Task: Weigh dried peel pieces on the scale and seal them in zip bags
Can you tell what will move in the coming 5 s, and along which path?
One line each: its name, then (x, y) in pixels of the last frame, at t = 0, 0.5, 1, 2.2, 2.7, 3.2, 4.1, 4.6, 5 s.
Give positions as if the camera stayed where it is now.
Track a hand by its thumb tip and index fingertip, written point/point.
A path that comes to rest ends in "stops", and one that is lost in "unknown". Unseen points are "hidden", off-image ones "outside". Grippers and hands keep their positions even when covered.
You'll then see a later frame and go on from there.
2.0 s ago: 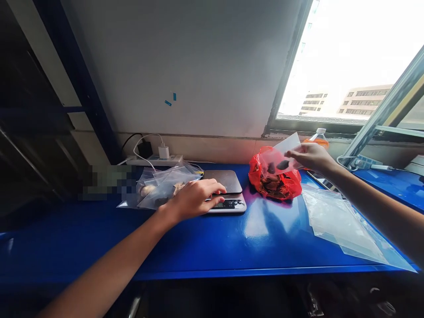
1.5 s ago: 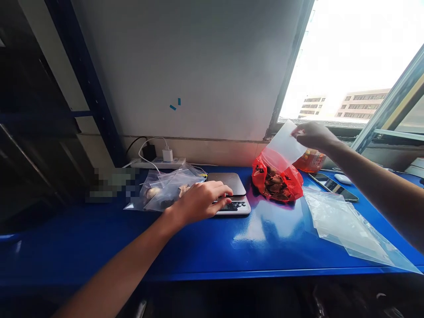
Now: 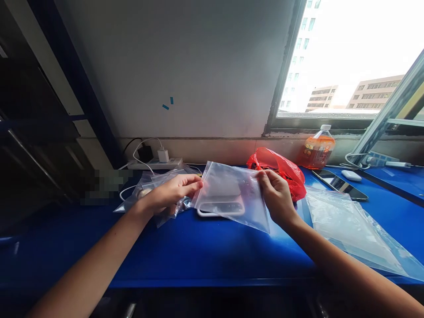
clear zip bag: (232, 194) (220, 201) (234, 244) (238, 267) (227, 256) (213, 225) (222, 237) (348, 219) (342, 219)
left hand: (208, 184)/(207, 187) (197, 178)/(197, 178) (218, 199)/(212, 203) (223, 207)/(222, 211) (219, 199)/(220, 203) (201, 181)/(201, 184) (208, 185)/(207, 190) (178, 179)/(172, 169) (177, 180)/(181, 170)
right hand: (258, 172)/(254, 181) (257, 175)/(258, 168) (240, 199)/(234, 191) (232, 205)/(230, 207) (237, 205)/(232, 206) (245, 196)/(242, 196) (253, 210)/(251, 209) (353, 183)/(347, 188) (317, 169)/(313, 162)

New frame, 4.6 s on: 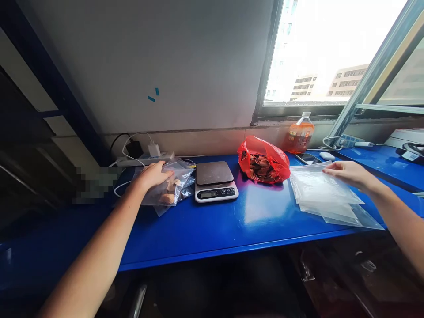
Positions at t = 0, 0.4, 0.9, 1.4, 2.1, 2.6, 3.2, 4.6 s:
clear zip bag: (168, 188) (168, 188) (168, 188) (169, 188) (197, 224) (203, 231) (204, 229) hidden
left hand: (172, 172)/(165, 163) (171, 173)/(174, 163) (167, 177)/(175, 172) (172, 169)/(173, 170) (219, 192)/(217, 197) (211, 189)/(212, 193) (210, 186)/(207, 187) (181, 164)/(190, 165)
right hand: (325, 160)/(321, 165) (298, 151)/(294, 145) (233, 194)/(223, 192) (228, 193)/(221, 192) (221, 198)/(219, 190) (220, 196)/(222, 196) (220, 197)/(230, 197) unknown

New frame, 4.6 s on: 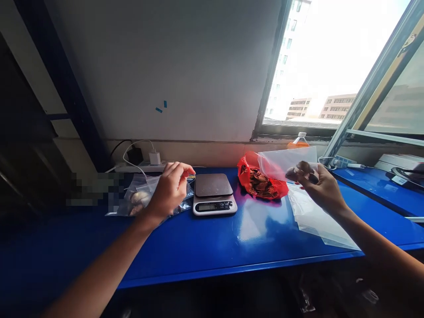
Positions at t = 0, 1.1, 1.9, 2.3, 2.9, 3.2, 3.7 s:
clear zip bag: hidden (265, 139) (227, 207) (231, 238) (227, 235) (233, 244) (232, 246)
left hand: (184, 175)/(193, 176) (203, 194)/(209, 189) (207, 187)/(201, 190) (218, 206)/(213, 212) (207, 196)/(206, 201) (216, 203)/(214, 208) (213, 202)/(213, 208)

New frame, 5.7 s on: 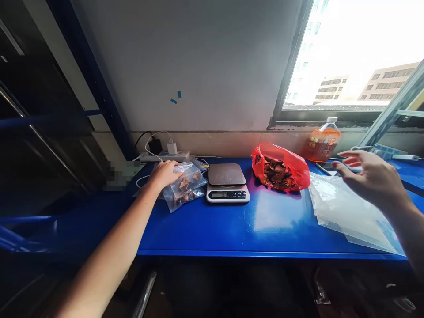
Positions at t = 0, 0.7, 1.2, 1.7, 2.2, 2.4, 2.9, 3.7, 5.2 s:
clear zip bag: (184, 185) (182, 179) (209, 175) (216, 172) (218, 171) (216, 169) (215, 177) (228, 208) (301, 144)
left hand: (180, 173)/(178, 165) (170, 167)/(171, 163) (209, 178)/(215, 178) (222, 188)/(225, 194) (222, 187)/(224, 190) (222, 187)/(222, 191) (218, 182)/(215, 182) (213, 193)/(198, 193) (209, 174)/(211, 172)
right hand: (330, 165)/(336, 158) (223, 196)/(221, 195) (231, 181)/(229, 178) (228, 197)/(225, 189) (230, 189)/(227, 184) (234, 191)/(231, 189) (227, 193)/(225, 191) (235, 181)/(247, 181) (320, 148)/(324, 144)

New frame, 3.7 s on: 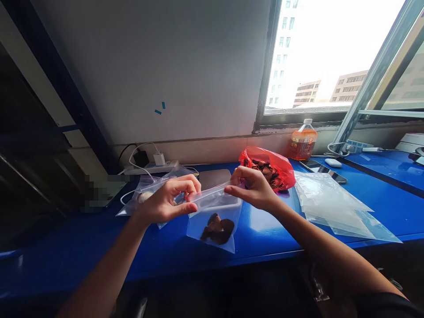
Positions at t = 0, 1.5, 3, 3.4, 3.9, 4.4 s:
clear zip bag: (215, 219) (283, 148) hidden (216, 172) (214, 203) (203, 207)
left hand: (202, 204)/(187, 205) (198, 185)/(200, 182) (202, 188)/(204, 184) (198, 175)/(196, 181) (196, 176)/(195, 185) (191, 176)/(187, 182)
right hand: (224, 189)/(236, 188) (300, 150)/(303, 146) unknown

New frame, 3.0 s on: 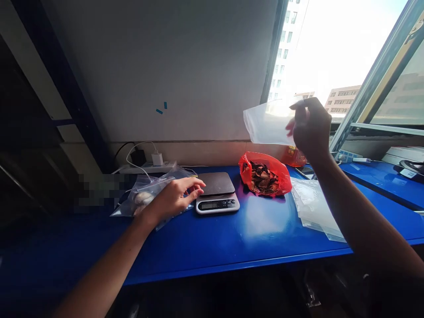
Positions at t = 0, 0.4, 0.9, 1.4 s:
clear zip bag: hidden (218, 174) (213, 206) (202, 209)
left hand: (203, 190)/(205, 186) (200, 177)/(196, 183) (197, 178)/(195, 187) (192, 177)/(187, 184)

